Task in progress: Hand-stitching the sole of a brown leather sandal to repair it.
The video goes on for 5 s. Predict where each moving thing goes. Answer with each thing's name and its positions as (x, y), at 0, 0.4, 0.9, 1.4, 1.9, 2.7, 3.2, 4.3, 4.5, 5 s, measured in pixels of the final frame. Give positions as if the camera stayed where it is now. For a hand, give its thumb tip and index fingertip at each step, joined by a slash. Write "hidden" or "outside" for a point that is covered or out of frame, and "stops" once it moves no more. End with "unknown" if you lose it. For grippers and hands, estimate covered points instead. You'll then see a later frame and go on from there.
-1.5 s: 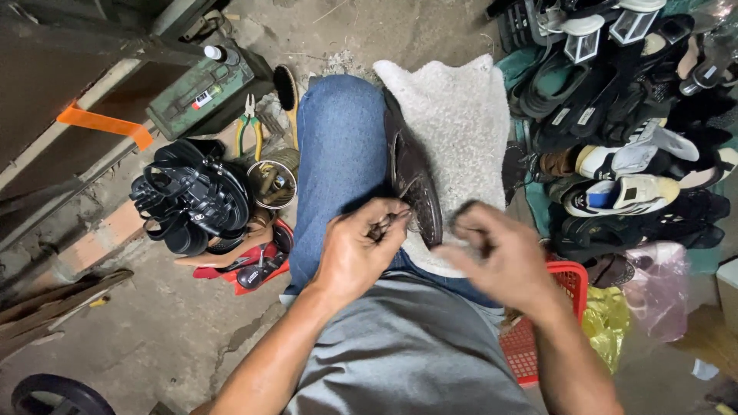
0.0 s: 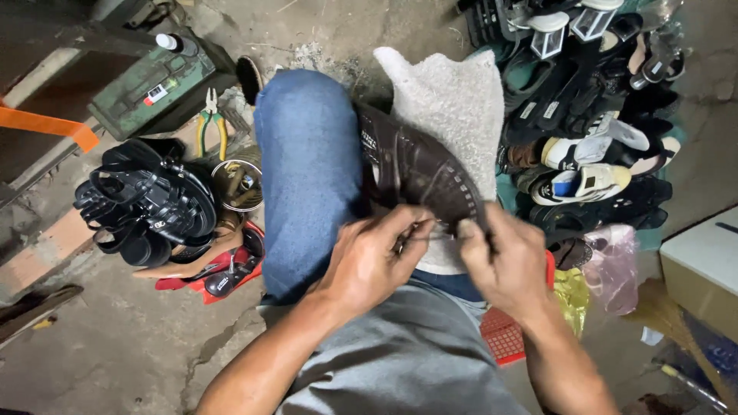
brown leather sandal: (417, 167) (432, 165) (435, 164) (434, 165) (443, 160) (465, 153) (453, 146) (436, 171) (437, 173) (415, 175)
metal stitching awl: (409, 234) (418, 215) (417, 220) hidden hidden hidden hidden (414, 202) hidden hidden
left hand: (424, 226)/(428, 223) (397, 253)/(402, 218) (415, 248)/(435, 209) (427, 231)/(441, 191) (432, 228)/(449, 194) (422, 223)/(451, 181) (435, 215)/(463, 176) (413, 210)/(392, 216) (414, 211)/(395, 214) (302, 223)/(268, 236)
right hand: (467, 226)/(469, 238) (493, 208)/(480, 220) (494, 209)/(484, 220) (487, 206)/(474, 201) (490, 204)/(478, 203) (470, 214)/(475, 207) (468, 215)/(474, 200) (467, 222)/(459, 201) (453, 228)/(449, 196) (459, 210)/(460, 188)

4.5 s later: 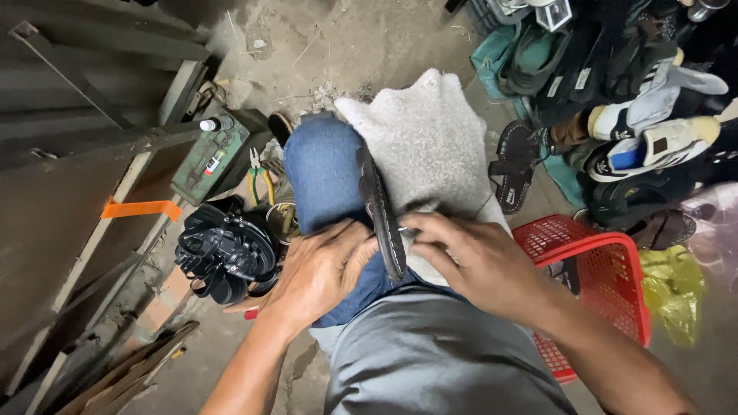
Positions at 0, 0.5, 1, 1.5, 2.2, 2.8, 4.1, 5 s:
brown leather sandal: (381, 210) (359, 216) (359, 216) (377, 219) (375, 221) (370, 219) (368, 222) (409, 216)
metal stitching awl: hidden hidden hidden (321, 282) (381, 264) (394, 268) (365, 265) (336, 245)
dark stitching thread: (409, 231) (396, 231) (401, 263) hidden hidden hidden hidden hidden
left hand: (376, 244)/(364, 248) (302, 262)/(277, 277) (322, 261)/(343, 293) (348, 268)/(346, 260) (383, 259)/(369, 280) (381, 262)/(384, 236) (385, 255)/(385, 243) (354, 242)/(353, 227)
right hand: (420, 254)/(410, 224) (421, 237)/(414, 216) (482, 326)/(463, 341) (416, 276)/(423, 238) (401, 288)/(431, 283) (403, 281)/(435, 292) (477, 267)/(447, 252) (487, 234)/(482, 241)

